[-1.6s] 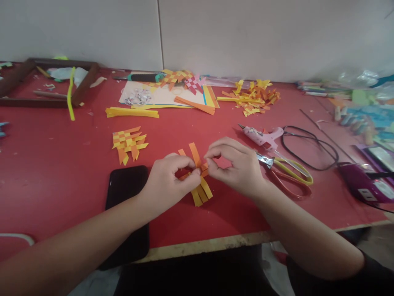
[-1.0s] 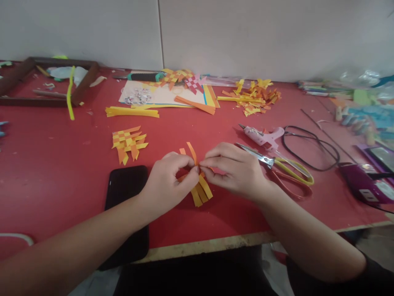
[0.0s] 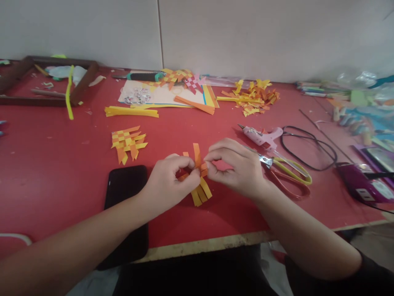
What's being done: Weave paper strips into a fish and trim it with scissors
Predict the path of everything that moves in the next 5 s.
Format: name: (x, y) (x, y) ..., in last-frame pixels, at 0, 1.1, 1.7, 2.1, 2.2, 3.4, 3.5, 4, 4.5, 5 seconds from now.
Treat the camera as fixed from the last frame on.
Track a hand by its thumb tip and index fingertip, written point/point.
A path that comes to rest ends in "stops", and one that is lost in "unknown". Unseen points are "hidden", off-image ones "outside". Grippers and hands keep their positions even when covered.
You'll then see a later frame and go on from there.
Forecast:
orange paper strip: (199, 164) (185, 148) (192, 153) (196, 157) (197, 158) (199, 164) (200, 168) (198, 169) (197, 169) (200, 173)
left hand: (195, 171)/(191, 180) (191, 148)/(184, 149) (198, 162)/(187, 152) (199, 162)/(184, 155) (197, 159)/(183, 153) (199, 165)/(202, 152) (201, 167)/(204, 154) (205, 161)/(194, 161) (204, 162)/(191, 160) (208, 167)/(190, 165)
right hand: (210, 160)/(209, 166) (209, 150)/(209, 154) (203, 165)/(204, 160) (206, 163)/(209, 165) (211, 157)/(214, 163) (216, 149)/(215, 149) (214, 152)/(211, 150) (210, 165)/(202, 166) (220, 155)/(215, 159) (203, 161)/(205, 170)

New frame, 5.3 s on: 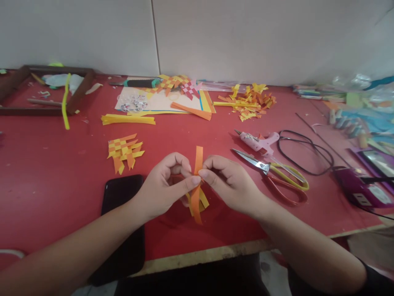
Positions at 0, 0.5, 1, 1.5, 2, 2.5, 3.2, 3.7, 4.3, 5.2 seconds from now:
orange paper strip: (196, 183) (182, 169) (178, 157) (157, 139) (163, 130) (163, 130) (163, 130) (177, 129) (164, 130) (175, 137)
partly woven yellow and orange paper strips: (201, 197) (201, 197) (201, 197) (201, 197) (201, 197) (188, 191) (186, 187) (183, 184) stops
left hand: (201, 177)/(187, 173) (185, 154)/(172, 151) (177, 149)/(165, 148) (153, 136)/(147, 131) (167, 152)/(158, 143) (190, 185)/(183, 179) (188, 183)/(186, 176) (188, 146)/(191, 132) (189, 150)/(186, 132) (174, 143)/(178, 137)
right hand: (200, 170)/(207, 180) (197, 169)/(202, 174) (199, 168)/(198, 164) (238, 133)/(240, 132) (215, 170)/(206, 169) (195, 178)/(198, 179) (228, 127)/(226, 130) (216, 135)/(205, 136) (227, 203)/(221, 176) (208, 130)/(202, 128)

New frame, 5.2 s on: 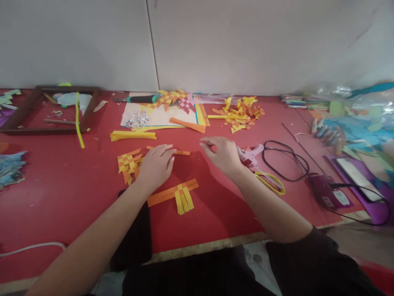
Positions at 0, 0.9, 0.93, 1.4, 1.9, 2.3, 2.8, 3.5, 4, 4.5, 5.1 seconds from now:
partly woven yellow and orange paper strips: (181, 192) (181, 192) (181, 192) (183, 194) (184, 198) (186, 198) (185, 187) (191, 187) stops
left hand: (173, 157)/(176, 150) (174, 155)/(173, 146) (174, 154)/(173, 144) (188, 186)/(186, 177) (190, 187)/(193, 178) (193, 186)/(197, 176) (183, 182)/(184, 178) (186, 200)/(188, 185) (188, 203)/(187, 198) (191, 201)/(189, 196) (190, 207)/(191, 195)
right hand: (202, 145)/(197, 143) (200, 163)/(200, 157) (200, 163)/(200, 157) (201, 160)/(201, 164) (206, 162)/(209, 166) (253, 108)/(252, 107) (225, 129)/(225, 126) (198, 198)/(195, 189) (195, 196)/(194, 191) (193, 189)/(193, 190) (195, 184)/(193, 183)

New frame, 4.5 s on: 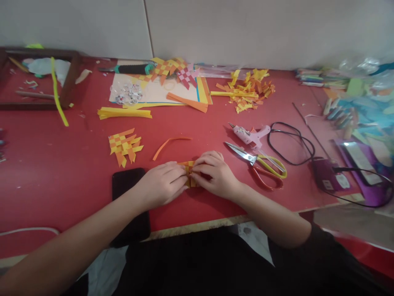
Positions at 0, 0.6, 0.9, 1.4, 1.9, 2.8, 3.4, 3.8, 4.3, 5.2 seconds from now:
left hand: (189, 184)/(188, 179) (189, 190)/(189, 177) (188, 192)/(188, 179) (188, 189)/(189, 181) (189, 195)/(190, 181) (191, 200)/(195, 181) (189, 194)/(190, 178) (193, 206)/(189, 176) (193, 204)/(190, 170) (173, 141)/(167, 137)
right hand: (192, 172)/(192, 173) (194, 167)/(192, 166) (204, 170)/(197, 169) (194, 173)/(192, 175) (195, 166)/(192, 168) (203, 166)/(198, 166) (196, 170)/(191, 170) (191, 166)/(191, 167) (192, 165)/(189, 162) (193, 166)/(187, 160)

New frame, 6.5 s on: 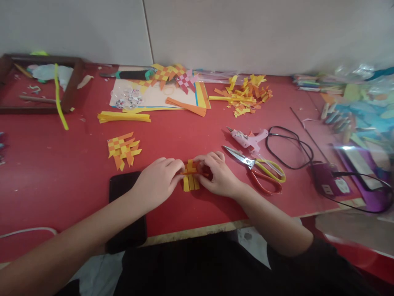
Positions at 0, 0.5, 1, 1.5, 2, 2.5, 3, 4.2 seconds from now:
left hand: (181, 174)/(179, 175) (179, 175)/(179, 174) (181, 183)/(182, 180) (182, 191)/(186, 185) (189, 201)/(189, 187) (186, 199)/(188, 186) (184, 196)/(186, 182) (182, 181)/(190, 178)
right hand: (199, 174)/(194, 163) (203, 171)/(198, 161) (205, 175)/(198, 166) (204, 174)/(194, 160) (205, 174)/(195, 157) (205, 173)/(196, 157) (206, 173)/(195, 154) (206, 172)/(196, 151)

